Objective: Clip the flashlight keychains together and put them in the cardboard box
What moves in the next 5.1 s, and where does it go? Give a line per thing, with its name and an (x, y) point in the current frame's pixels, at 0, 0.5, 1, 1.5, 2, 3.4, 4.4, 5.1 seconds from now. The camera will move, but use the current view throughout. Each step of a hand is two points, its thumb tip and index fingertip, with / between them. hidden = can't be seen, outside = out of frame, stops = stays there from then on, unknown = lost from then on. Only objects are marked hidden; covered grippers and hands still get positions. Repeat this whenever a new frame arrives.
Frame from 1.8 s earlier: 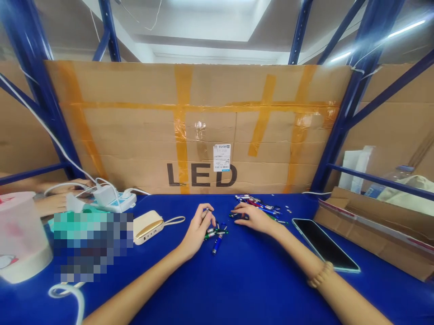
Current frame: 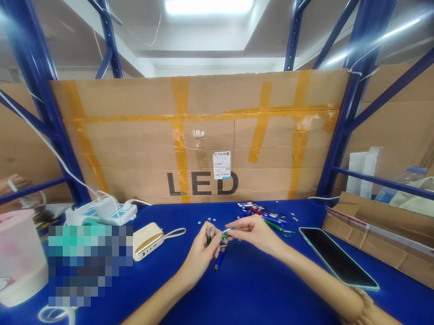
green flashlight keychain: (209, 236) (221, 242) (223, 244) (208, 237) (205, 235) (202, 237) (204, 238) (208, 244)
green carabiner clip: (229, 230) (227, 228) (225, 227) (223, 225) (218, 226) (217, 226) (218, 230) (220, 234)
left hand: (220, 229)/(213, 239) (213, 242)/(219, 252) (214, 249)/(220, 257) (219, 231)/(212, 241) (217, 225)/(211, 236) (222, 232)/(206, 234) (216, 230)/(208, 239) (219, 236)/(213, 245)
right hand: (229, 232)/(222, 228) (224, 235)/(227, 255) (225, 245)/(242, 259) (223, 225)/(222, 236) (217, 228)/(212, 233) (215, 225)/(208, 225) (221, 232)/(213, 227) (221, 241)/(222, 252)

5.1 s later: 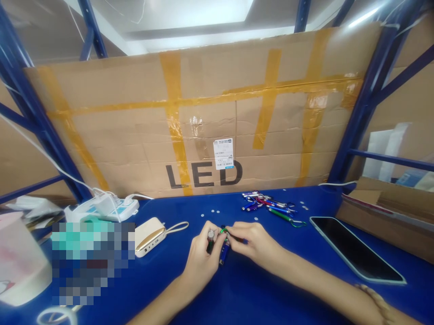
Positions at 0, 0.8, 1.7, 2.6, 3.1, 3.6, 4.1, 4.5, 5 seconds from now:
green flashlight keychain: (211, 241) (221, 250) (228, 240) (232, 247) (233, 250) (217, 233) (217, 238) (214, 236) (224, 243)
green carabiner clip: (224, 230) (247, 229) hidden hidden (247, 231) (248, 234) (237, 239) (234, 242) (234, 245)
left hand: (223, 233)/(216, 242) (238, 246)/(226, 252) (233, 240)/(238, 249) (232, 251)/(237, 255) (232, 253)/(237, 257) (226, 229)/(230, 230) (228, 233)/(222, 241) (227, 232)/(219, 239) (229, 242)/(226, 249)
right hand: (225, 238)/(227, 249) (243, 232)/(241, 231) (234, 230)/(236, 236) (242, 242)/(242, 251) (236, 250)/(243, 267) (253, 238)/(246, 229) (242, 244)/(238, 237) (236, 250)/(229, 241) (233, 251)/(235, 258)

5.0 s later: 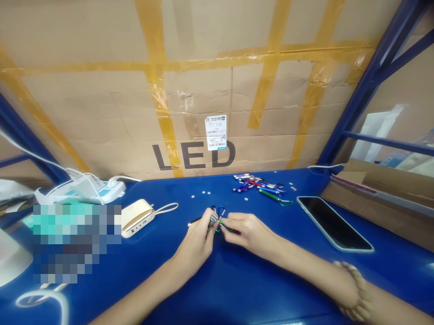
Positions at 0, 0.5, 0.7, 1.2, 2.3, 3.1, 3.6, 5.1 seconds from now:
blue flashlight keychain: (212, 233) (212, 233) (212, 233) (212, 233) (215, 214) (261, 214) (260, 220) hidden
green flashlight keychain: (212, 222) (214, 232) (214, 232) (205, 216) (208, 203) (226, 205) (232, 208) (223, 209)
green flashlight keychain: (195, 227) (195, 227) (195, 227) hidden hidden (251, 221) (243, 233) (228, 208)
black flashlight keychain: (195, 221) (195, 221) (195, 221) hidden hidden hidden hidden (219, 215)
left hand: (217, 221)/(214, 228) (216, 234)/(211, 239) (217, 235)/(211, 238) (213, 216)/(208, 222) (209, 215)/(208, 206) (246, 215)/(231, 203) (245, 218)/(236, 212) (226, 198)/(225, 201)
right hand: (221, 230)/(223, 236) (226, 223)/(220, 225) (225, 223)/(221, 227) (237, 217)/(231, 202) (226, 211)/(227, 193) (258, 201)/(250, 196) (254, 208)/(246, 202) (380, 182)/(375, 188)

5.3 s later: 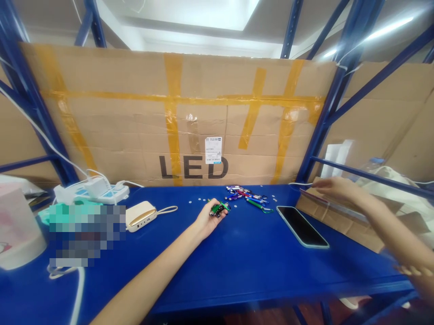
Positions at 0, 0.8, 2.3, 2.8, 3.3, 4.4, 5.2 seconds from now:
green flashlight keychain: (222, 208) (223, 207) (224, 210) (269, 184) hidden hidden hidden
left hand: (221, 202)/(219, 203) (219, 202)/(220, 201) (224, 200)/(225, 202) (208, 194)/(217, 204) (211, 195)/(219, 204) (224, 203)/(231, 206) (224, 204)/(227, 206)
right hand: (316, 189)/(311, 190) (233, 200)/(231, 203) (219, 212)/(219, 195) (271, 188)/(265, 184) (301, 187)/(301, 188) unknown

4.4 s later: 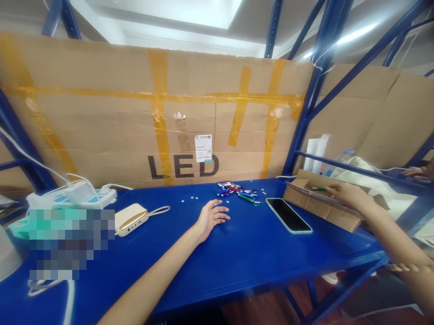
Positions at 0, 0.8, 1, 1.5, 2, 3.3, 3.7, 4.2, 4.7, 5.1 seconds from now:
green flashlight with green carabiner: (248, 198) (247, 197) (270, 174) (323, 193) hidden hidden hidden hidden hidden hidden
blue flashlight keychain: hidden hidden hidden hidden hidden (246, 198) (246, 198) (246, 201) (308, 180) (334, 179)

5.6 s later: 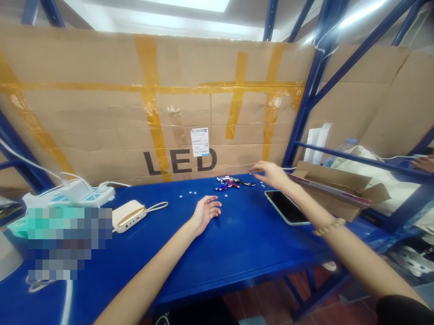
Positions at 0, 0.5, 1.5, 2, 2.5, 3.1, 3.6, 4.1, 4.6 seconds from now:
purple-blue flashlight keychain: (231, 180) (226, 182) (319, 149) hidden hidden hidden hidden hidden hidden
red flashlight keychain: (233, 184) (233, 184) (233, 184) (233, 184) (237, 189) (335, 227) (332, 221) (329, 216) (326, 210)
right hand: (256, 175)/(250, 173) (226, 193)/(224, 188) (317, 154)/(316, 153) (264, 166)/(262, 165) (243, 191)/(244, 192) (318, 161)/(317, 162) unknown

